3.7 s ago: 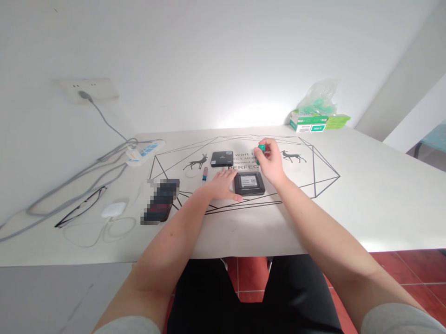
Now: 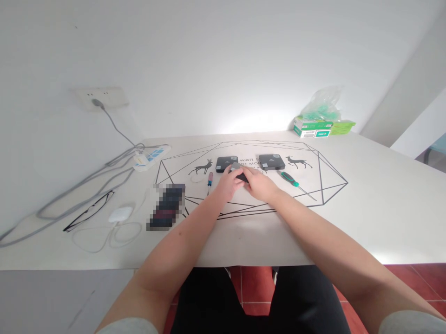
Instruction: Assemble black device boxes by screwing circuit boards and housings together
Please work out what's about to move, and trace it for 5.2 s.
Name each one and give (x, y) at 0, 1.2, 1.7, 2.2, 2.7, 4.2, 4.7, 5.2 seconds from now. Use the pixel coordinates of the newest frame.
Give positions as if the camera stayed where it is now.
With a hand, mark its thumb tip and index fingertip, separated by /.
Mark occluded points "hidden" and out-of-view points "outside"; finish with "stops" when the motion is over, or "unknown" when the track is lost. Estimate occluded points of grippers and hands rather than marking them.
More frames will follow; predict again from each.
black device box: (240, 173) (249, 175) (248, 167) (248, 164) stops
left hand: (246, 166)/(236, 161) (248, 183)/(238, 170) (243, 181)/(236, 170) (243, 181)/(236, 170) (243, 181)/(236, 169) (230, 175)/(229, 167) stops
right hand: (248, 183)/(238, 170) (259, 184)/(248, 174) (260, 176)/(251, 169) (258, 172)/(250, 166) (257, 172)/(249, 165) (253, 169)/(251, 163) (255, 168)/(253, 161) (260, 168)/(257, 163)

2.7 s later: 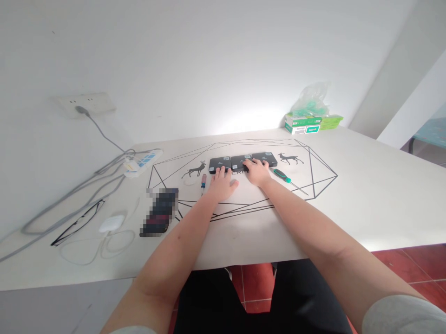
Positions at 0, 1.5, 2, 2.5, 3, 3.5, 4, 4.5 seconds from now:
left hand: (236, 181)/(229, 170) (224, 176)/(222, 167) stops
right hand: (249, 171)/(242, 164) (246, 168)/(244, 163) (247, 168)/(245, 160) (252, 167)/(250, 162) (252, 167)/(248, 163) (253, 168)/(249, 160) (253, 168)/(256, 158) (255, 167)/(256, 159)

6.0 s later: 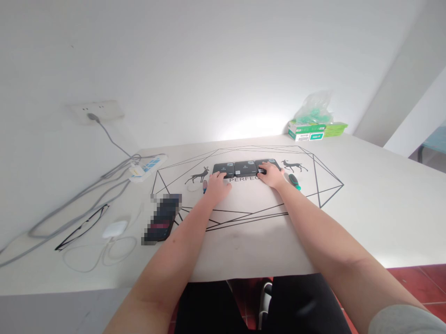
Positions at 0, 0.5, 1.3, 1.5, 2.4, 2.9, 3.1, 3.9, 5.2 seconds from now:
green-handled screwdriver: (294, 182) (294, 182) (294, 182) (294, 182) (294, 182) (294, 182) (294, 182) (294, 182) (250, 170)
black device box: (267, 166) (267, 166) (269, 171) (269, 173) (256, 192) (246, 186) (253, 187) (256, 196) (262, 201)
left hand: (227, 184)/(225, 174) (221, 177)/(215, 169) (222, 177)/(220, 170) (220, 177)/(221, 172) (248, 205)/(242, 187) (250, 204)/(239, 176) (251, 206)/(243, 179) (252, 214)/(247, 183) (258, 219)/(252, 196)
right hand: (259, 174)/(258, 167) (258, 173)/(265, 164) (259, 180)/(267, 174) (255, 177)/(270, 171) (245, 192)/(256, 181) (247, 173)/(243, 180) (254, 172)/(251, 173) (253, 183)/(260, 184) (249, 168)/(251, 155)

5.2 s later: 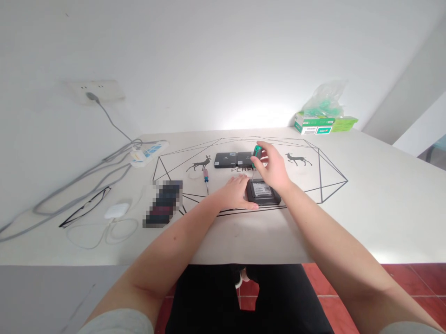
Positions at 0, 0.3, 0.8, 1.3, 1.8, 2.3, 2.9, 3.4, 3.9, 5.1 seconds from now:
right hand: (252, 158)/(255, 144) (250, 161)/(252, 146) (250, 157)/(253, 151) (258, 153)/(253, 152) (258, 154)/(255, 147) (251, 155)/(254, 152) (254, 154)/(255, 152) (261, 152)/(255, 150) unknown

